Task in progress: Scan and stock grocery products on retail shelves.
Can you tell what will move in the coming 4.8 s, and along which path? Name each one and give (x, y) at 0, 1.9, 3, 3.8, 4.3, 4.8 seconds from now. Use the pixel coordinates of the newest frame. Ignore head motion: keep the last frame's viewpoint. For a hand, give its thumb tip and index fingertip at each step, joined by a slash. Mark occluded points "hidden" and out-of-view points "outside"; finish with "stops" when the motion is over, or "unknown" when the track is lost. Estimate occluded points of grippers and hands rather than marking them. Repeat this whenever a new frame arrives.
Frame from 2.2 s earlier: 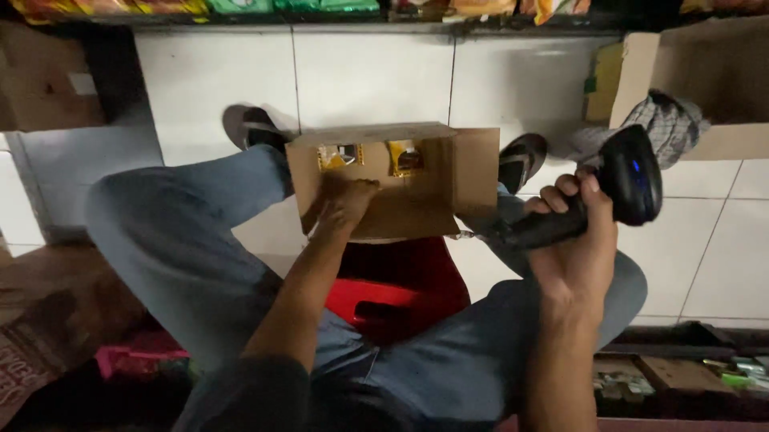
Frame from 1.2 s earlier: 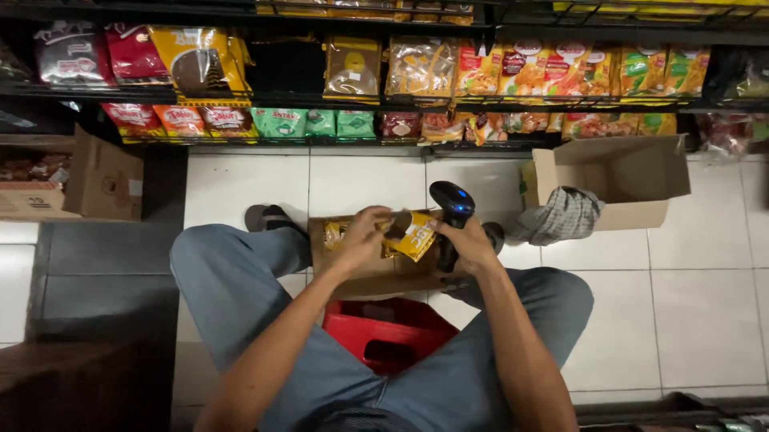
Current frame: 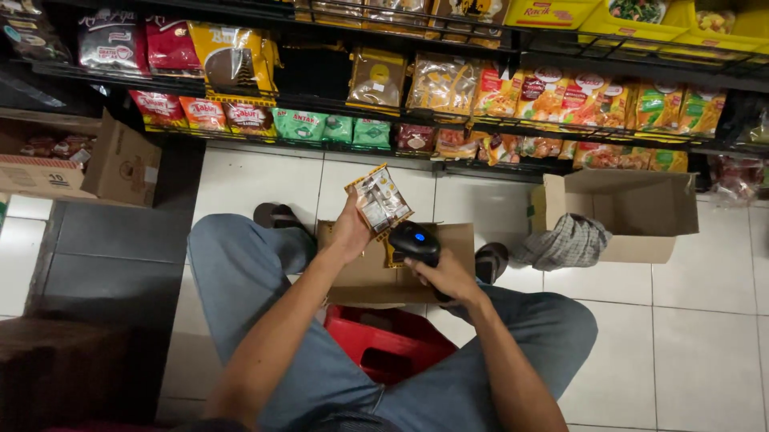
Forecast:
black handheld barcode scanner: (417, 248) hidden (468, 210) (498, 218) (531, 202) (525, 194)
yellow ABC coffee sachet: (380, 199) outside outside hidden hidden hidden
left hand: (350, 187)/(378, 185) outside outside (399, 228)/(399, 217) (376, 273)/(368, 277) (343, 243)/(334, 241)

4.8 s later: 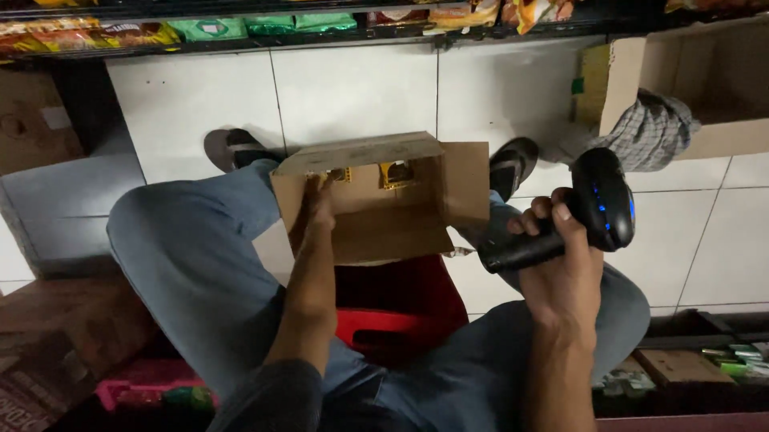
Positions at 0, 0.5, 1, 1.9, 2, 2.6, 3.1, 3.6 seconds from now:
black handheld barcode scanner: (585, 214) (564, 191) (523, 210) (505, 204) (504, 204) (449, 240) (419, 258) (418, 246)
yellow ABC coffee sachet: (333, 176) (385, 167) (417, 197) (424, 214) (422, 213) (423, 199) (354, 179) (350, 168)
left hand: (332, 179)/(322, 174) (382, 163)/(383, 162) (393, 221)/(398, 206) (397, 201)/(385, 168) (393, 195)/(392, 191) (382, 202)/(426, 207) (325, 184)/(365, 158) (315, 173)/(360, 148)
right hand: (560, 210)/(558, 199) (536, 195)/(540, 182) (501, 217)/(492, 198) (464, 228)/(474, 205) (464, 228)/(477, 207) (466, 259)/(472, 213) (400, 284)/(415, 252) (401, 279)/(411, 267)

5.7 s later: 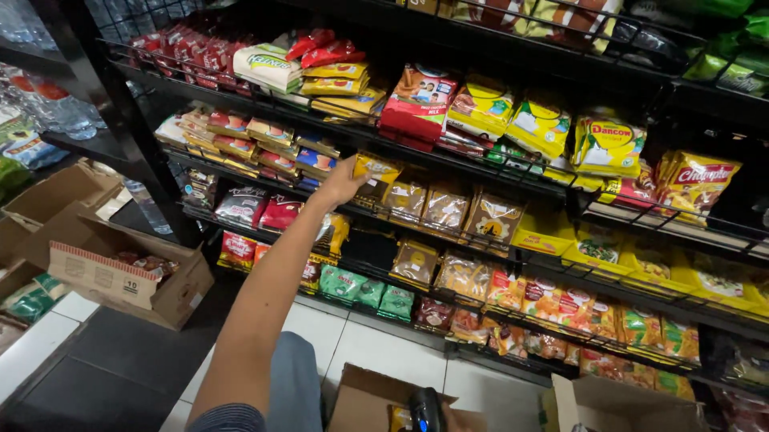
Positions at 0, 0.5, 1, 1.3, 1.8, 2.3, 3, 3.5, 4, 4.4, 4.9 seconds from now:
black handheld barcode scanner: hidden hidden (429, 412) (425, 423) (556, 403) (601, 425) (591, 410) (528, 386) (502, 388) (496, 390) (476, 392)
yellow ABC coffee sachet: (400, 419) (400, 419) (400, 419) (400, 419) (400, 419) (400, 419) (415, 428) (468, 404) (461, 404) (467, 403) (436, 370)
left hand: (371, 175)/(370, 163) (371, 190)/(374, 167) (387, 214)/(382, 190) (389, 212)/(374, 183) (411, 384)/(435, 366) outside outside (446, 405)/(446, 405) (428, 389)/(427, 389) outside/(460, 384) (430, 371)/(429, 377)

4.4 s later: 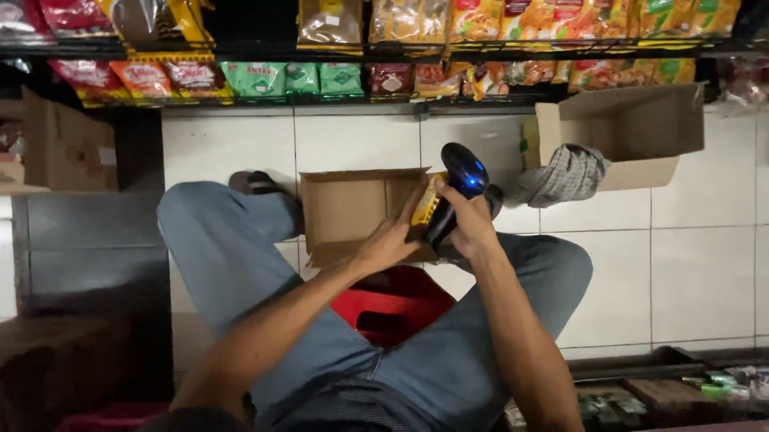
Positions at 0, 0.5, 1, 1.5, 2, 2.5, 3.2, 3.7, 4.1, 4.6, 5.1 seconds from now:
black handheld barcode scanner: (459, 181) (436, 190) (414, 209) (448, 181) (425, 188) (443, 177) (461, 174) (455, 173) (449, 174) (446, 176) (446, 180)
yellow ABC coffee sachet: (428, 204) (389, 171) (369, 150) (406, 212) (379, 224) (389, 199) outside outside outside outside outside
left hand: (423, 242)/(418, 183) (381, 177)/(384, 180) (359, 154)/(368, 158) (393, 202)/(408, 217) (395, 205)/(399, 226) (395, 211)/(383, 191) outside outside outside outside outside
right hand: (440, 184)/(442, 178) (424, 210)/(423, 198) (406, 233)/(410, 229) (432, 205)/(435, 183) (406, 213)/(412, 214) (423, 196)/(425, 182) (437, 183)/(440, 182) (433, 185)/(436, 180) (429, 185)/(433, 180) (425, 188)/(429, 188) (426, 191)/(430, 191)

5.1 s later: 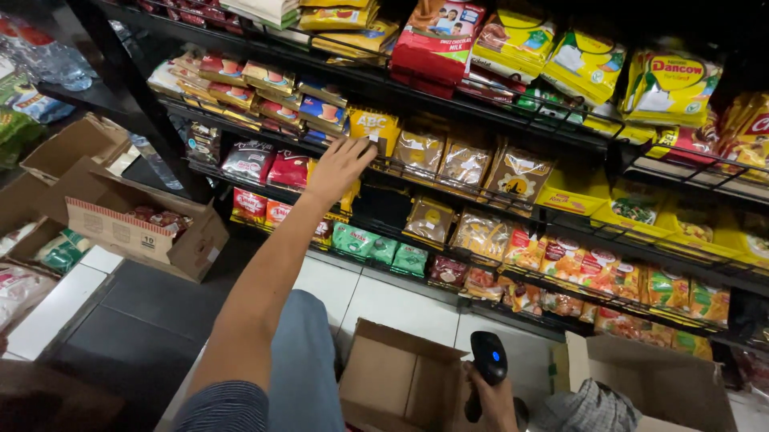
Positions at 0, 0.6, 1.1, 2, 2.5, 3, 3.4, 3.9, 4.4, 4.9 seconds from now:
black handheld barcode scanner: (487, 364) (481, 364) (474, 364) (528, 359) (549, 365) (549, 346) (544, 320) (568, 427) outside outside
small open cardboard box: (406, 376) (406, 376) (406, 376) (394, 377) (419, 318) (416, 324) (441, 328) (448, 340) stops
left hand: (357, 165)/(373, 148) (374, 175)/(392, 143) (376, 177)/(382, 136) (419, 416)/(407, 413) (436, 372)/(449, 358) (436, 353)/(444, 347) (495, 335)/(487, 326) (505, 366)/(512, 346) outside outside
right hand: (468, 367)/(470, 369) (465, 370)/(466, 379) (459, 368)/(462, 370) (510, 355)/(509, 357) (532, 356)/(532, 360) (536, 338)/(535, 339) (539, 310)/(534, 311) (559, 408)/(553, 412) outside outside

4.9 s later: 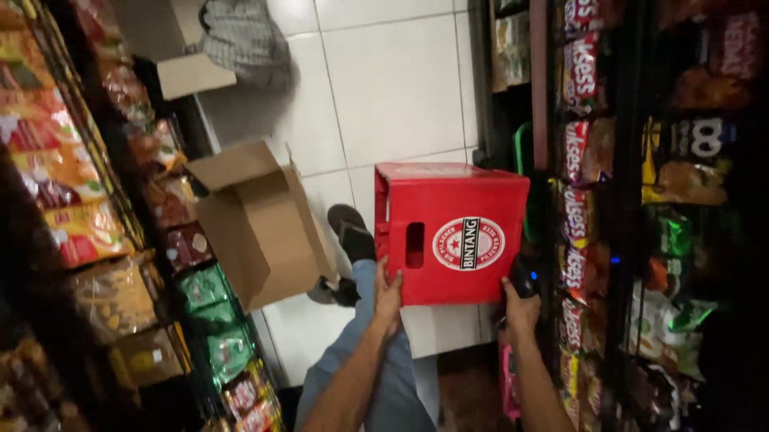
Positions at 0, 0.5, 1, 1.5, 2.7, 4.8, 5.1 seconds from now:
black handheld barcode scanner: (524, 282) (491, 181) (428, 10) outside outside outside outside
red Bintang plastic crate: (451, 235) (417, 142) outside outside outside hidden hidden
left hand: (402, 269)/(393, 253) (348, 156)/(343, 144) (305, 37)/(264, 9) outside outside outside outside
right hand: (503, 278)/(521, 278) (472, 183)/(485, 188) (408, 29)/outside outside outside outside outside

